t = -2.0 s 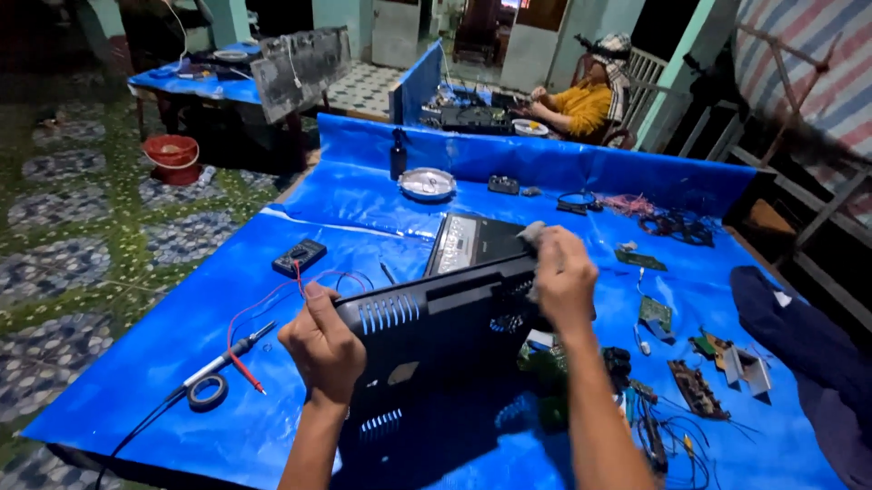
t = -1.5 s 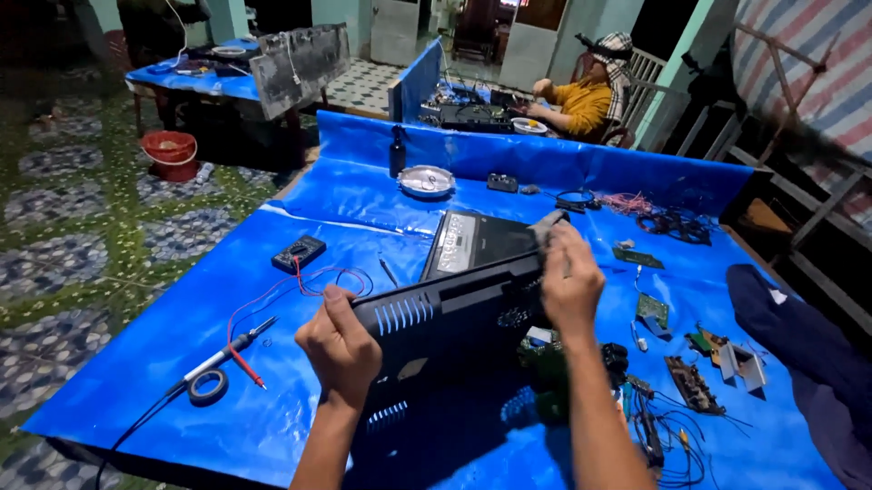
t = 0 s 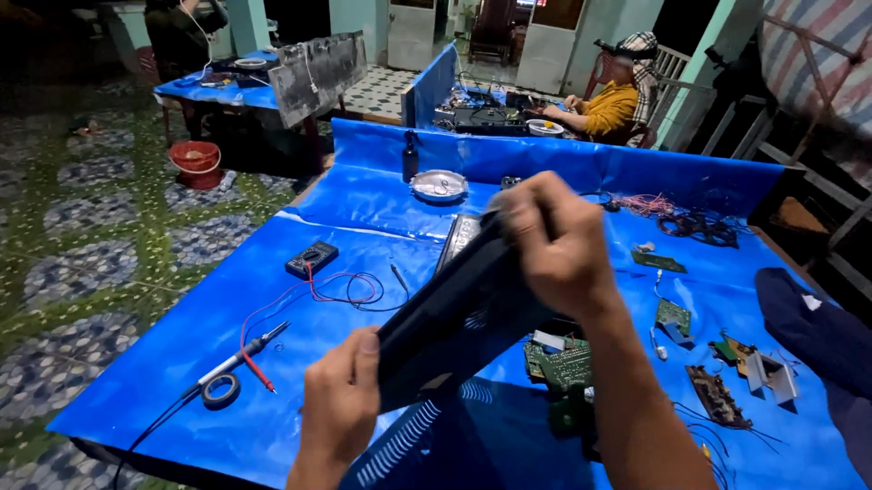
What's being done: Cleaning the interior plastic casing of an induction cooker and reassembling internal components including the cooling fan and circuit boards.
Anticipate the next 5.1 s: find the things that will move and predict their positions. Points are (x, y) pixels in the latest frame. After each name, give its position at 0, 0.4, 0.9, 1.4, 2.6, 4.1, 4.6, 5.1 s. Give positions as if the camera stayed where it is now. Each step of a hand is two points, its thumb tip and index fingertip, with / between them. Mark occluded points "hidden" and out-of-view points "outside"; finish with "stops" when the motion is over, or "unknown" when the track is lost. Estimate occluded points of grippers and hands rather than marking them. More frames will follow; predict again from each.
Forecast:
black plastic cooker bottom casing: (456, 333) (416, 384) (409, 359) (420, 336) (465, 383) (410, 438) stops
grey cleaning cloth: (501, 207) (469, 274) (459, 243) (489, 206) (577, 337) (722, 342) (764, 413) (764, 413)
left hand: (369, 338)/(390, 339) (338, 361)/(368, 393) (318, 336)/(349, 383) (310, 331)/(336, 373) (326, 391)/(327, 378) outside outside outside
right hand: (512, 198)/(501, 211) (417, 329)/(404, 315) (419, 299)/(406, 266) (520, 223)/(512, 207) (563, 399)/(573, 384) (818, 315)/(829, 314) (633, 375)/(651, 342) (629, 363)/(641, 344)

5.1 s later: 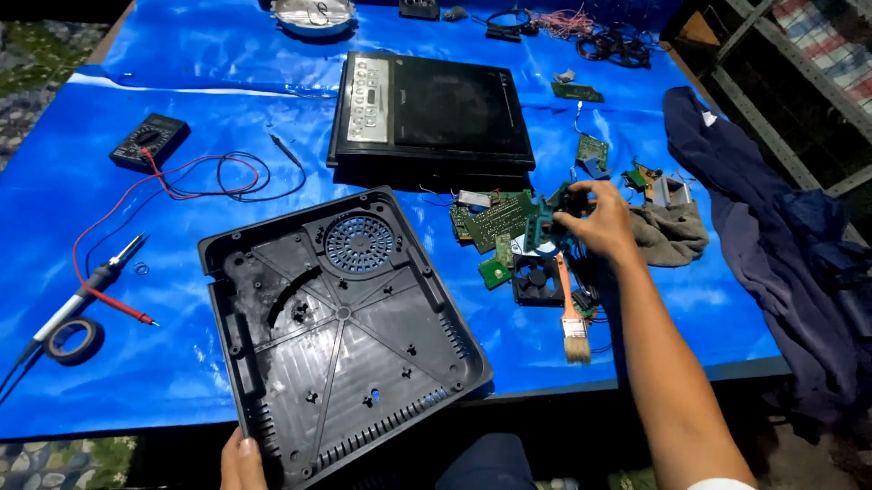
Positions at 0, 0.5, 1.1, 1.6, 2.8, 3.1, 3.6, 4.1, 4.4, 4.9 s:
black plastic cooker bottom casing: (343, 331) (351, 324) (356, 337) (354, 335) (356, 335) (357, 336) (357, 333) (366, 332) stops
teal circuit board: (556, 214) (577, 176) (304, 251) (267, 290) (262, 291) (264, 291) (267, 292) (276, 287) stops
left hand: (247, 444)/(251, 424) (263, 448)/(256, 422) (248, 465)/(250, 432) (242, 465)/(248, 431) (240, 462)/(241, 435) (237, 463)/(245, 432) (242, 460)/(248, 430) (252, 451)/(199, 426) (264, 363)/(194, 328) (314, 351)/(269, 321)
right hand: (559, 214)/(571, 191) (595, 175)/(609, 167) (314, 245)/(328, 219) (270, 283)/(259, 240) (270, 292)/(266, 248) (269, 289)/(265, 243) (267, 291)/(259, 247) (250, 275)/(250, 229) (143, 100)/(114, 49) (239, 203)/(244, 176)

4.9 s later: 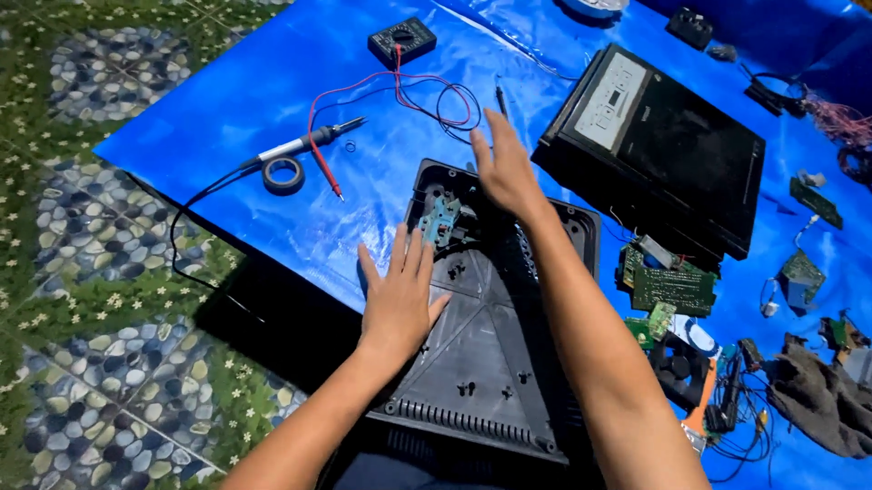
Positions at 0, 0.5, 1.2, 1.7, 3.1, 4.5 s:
left hand: (452, 297)/(430, 248) (456, 292)/(434, 242) (453, 308)/(430, 249) (451, 307)/(428, 248) (424, 286)/(430, 259) (382, 311)/(380, 267)
right hand: (471, 134)/(482, 112) (439, 125)/(475, 77) (441, 156)/(454, 139) (435, 157)/(458, 189) (482, 138)/(474, 147) (588, 346)/(604, 312)

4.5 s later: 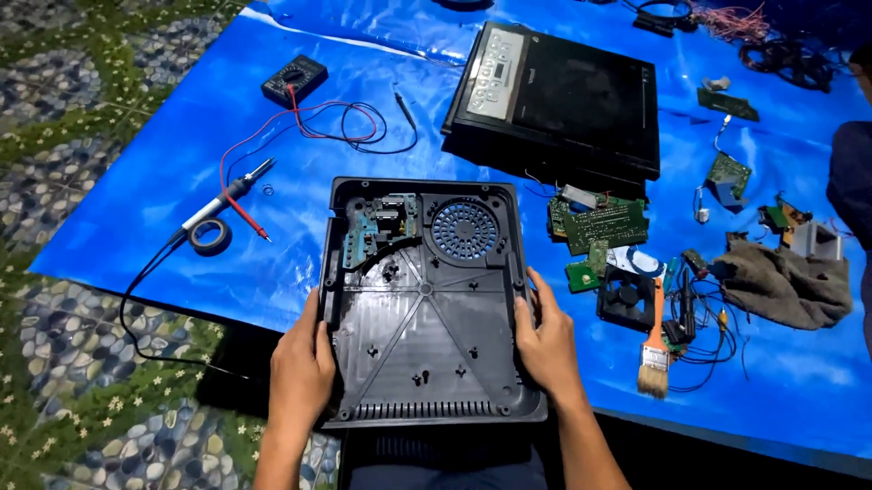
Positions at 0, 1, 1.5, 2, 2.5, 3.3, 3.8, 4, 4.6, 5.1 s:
black plastic cooker bottom casing: (426, 299) (427, 301) (423, 292) (418, 275) stops
black cooling fan: (628, 297) (628, 297) (628, 297) (628, 297) (622, 295) (635, 277) (665, 243) (659, 266) (663, 330) (669, 302)
small yellow-green circuit board: (598, 257) (598, 257) (598, 257) (598, 257) (598, 257) hidden hidden hidden (561, 340) (460, 341)
left hand: (322, 329)/(312, 289) (324, 327)/(314, 288) (320, 314)/(315, 276) (316, 288)/(316, 262) (316, 305)/(310, 281) (315, 308)/(310, 282) (315, 312)/(298, 279) (341, 303)/(311, 260) (581, 351)/(570, 340) (465, 336)/(469, 342)
right hand: (517, 300)/(528, 266) (518, 326)/(531, 286) (525, 318)/(531, 286) (582, 313)/(590, 287) (603, 318)/(620, 308) (634, 309)/(654, 258) (728, 251)/(645, 221) (718, 269)/(638, 234) (726, 335)/(641, 295) (703, 309)/(669, 289)

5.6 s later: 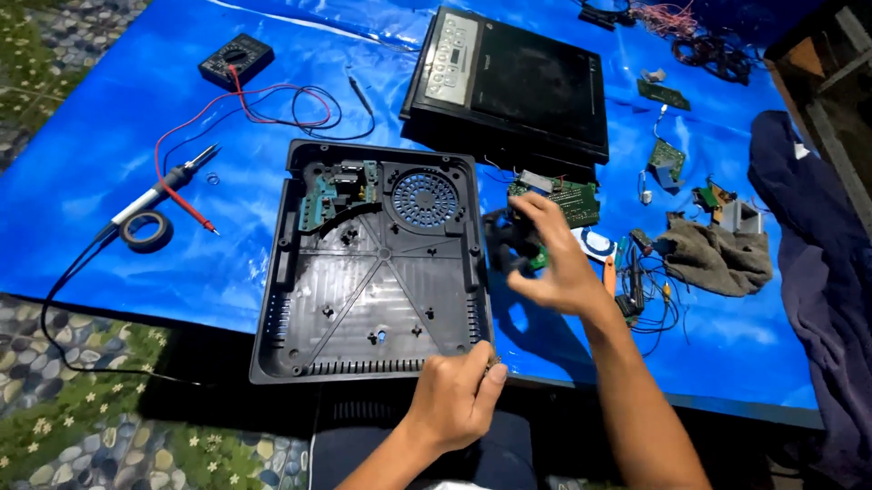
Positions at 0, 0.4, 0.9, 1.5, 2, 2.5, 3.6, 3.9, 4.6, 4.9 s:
black cooling fan: (511, 240) (419, 198) (420, 196) (416, 194) (404, 197) stops
small yellow-green circuit board: (489, 365) (460, 361) (450, 360) (453, 365) (444, 368) (444, 367) (441, 371) stops
left hand: (499, 368)/(484, 379) (460, 373)/(448, 390) (436, 370)/(435, 386) (439, 374)/(436, 393) (429, 380)/(426, 399) (427, 381)/(426, 398) (419, 387)/(419, 403) stops
right hand: (513, 271)/(509, 201) (464, 199)/(399, 196) (437, 220)/(415, 170) (419, 221)/(405, 176) (362, 198)/(365, 199) (372, 180)/(374, 181) (374, 175)/(377, 172) (375, 174)/(381, 170) (372, 176)/(374, 174) (370, 176)/(371, 176)

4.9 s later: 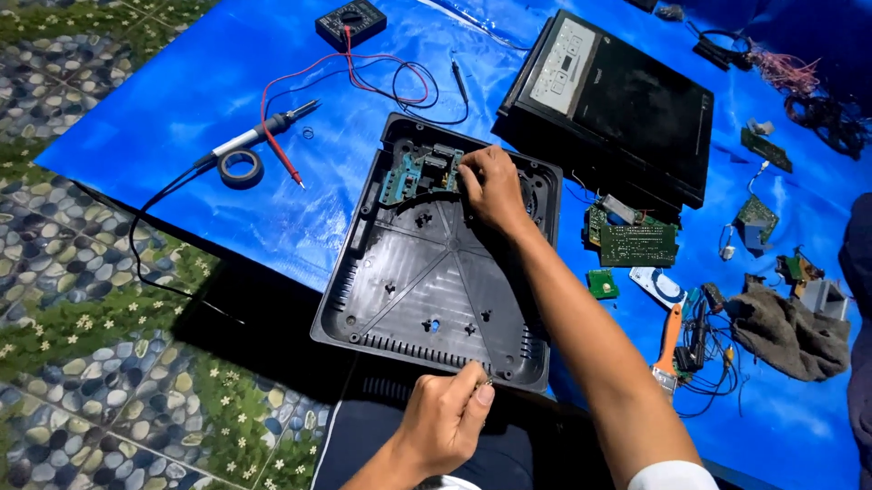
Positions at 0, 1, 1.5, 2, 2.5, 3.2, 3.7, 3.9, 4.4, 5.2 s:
left hand: (486, 388)/(475, 405) (484, 388)/(475, 406) (483, 388)/(473, 405) (484, 387)/(477, 401) (483, 387)/(474, 403) (481, 384)/(474, 401) (482, 388)/(476, 403) (478, 387)/(470, 403) (470, 383)/(465, 400) (468, 391)/(463, 408)
right hand: (461, 167)/(461, 167) (455, 183)/(456, 178) (463, 177)/(466, 176) (461, 174)/(465, 170) (458, 173)/(462, 167) (453, 178)/(456, 171) (449, 180)/(452, 175) (455, 181)/(450, 177) (485, 179)/(464, 159) (501, 221)/(495, 171)

